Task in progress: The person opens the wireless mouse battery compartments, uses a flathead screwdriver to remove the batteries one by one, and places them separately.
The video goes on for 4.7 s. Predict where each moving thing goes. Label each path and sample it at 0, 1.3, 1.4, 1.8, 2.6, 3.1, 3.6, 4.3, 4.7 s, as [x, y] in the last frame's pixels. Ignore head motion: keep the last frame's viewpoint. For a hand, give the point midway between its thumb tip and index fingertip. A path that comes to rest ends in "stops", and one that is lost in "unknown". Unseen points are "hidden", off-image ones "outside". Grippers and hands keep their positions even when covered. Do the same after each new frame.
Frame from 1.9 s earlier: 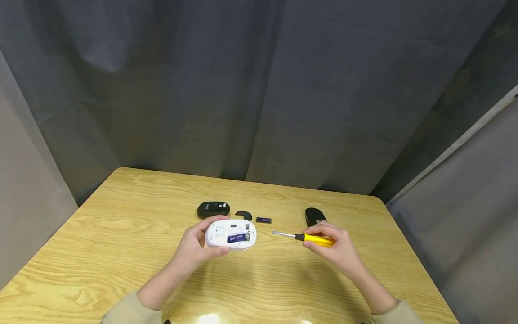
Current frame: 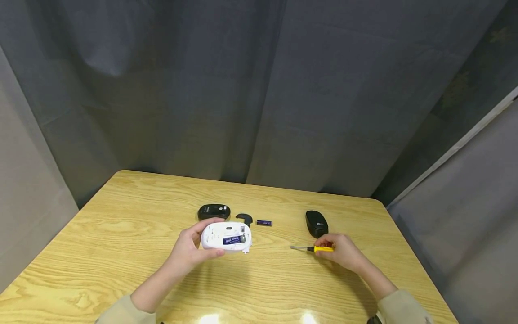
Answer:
white wireless mouse: [227, 237] [228, 237] [229, 237] [231, 238] [236, 239] [240, 241] stops
blue AA battery: [234, 240] [236, 240] [237, 240] [240, 241] [245, 244] [249, 246] [252, 246] [255, 247] [257, 243]
left hand: [233, 234] [235, 234] [235, 235] [239, 235] [243, 237] [247, 239] stops
right hand: [321, 248] [323, 246] [323, 244] [321, 236] [303, 228] [282, 233] [268, 244] [267, 246] [273, 240]

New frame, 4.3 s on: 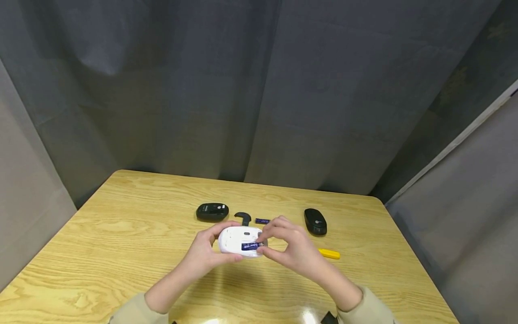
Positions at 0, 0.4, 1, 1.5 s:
white wireless mouse: [240, 241] [240, 239] [231, 232] [219, 225]
blue AA battery: [253, 246] [255, 241] [264, 232] [269, 230]
left hand: [250, 238] [249, 236] [239, 230] [228, 224]
right hand: [265, 244] [270, 239] [280, 231] [282, 230]

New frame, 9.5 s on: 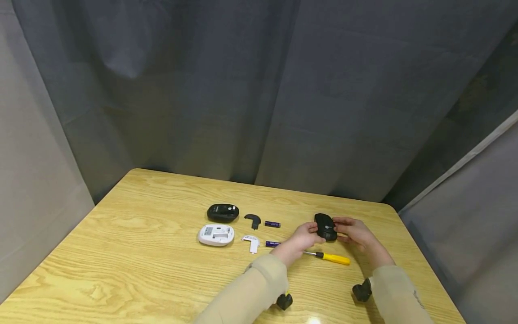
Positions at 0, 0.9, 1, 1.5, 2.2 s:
black wireless mouse: [325, 227] [327, 217] [327, 216] [326, 206] [322, 198]
left hand: [327, 229] [329, 221] [329, 220] [326, 210] [321, 198]
right hand: [339, 221] [339, 214] [340, 212] [340, 204] [336, 196]

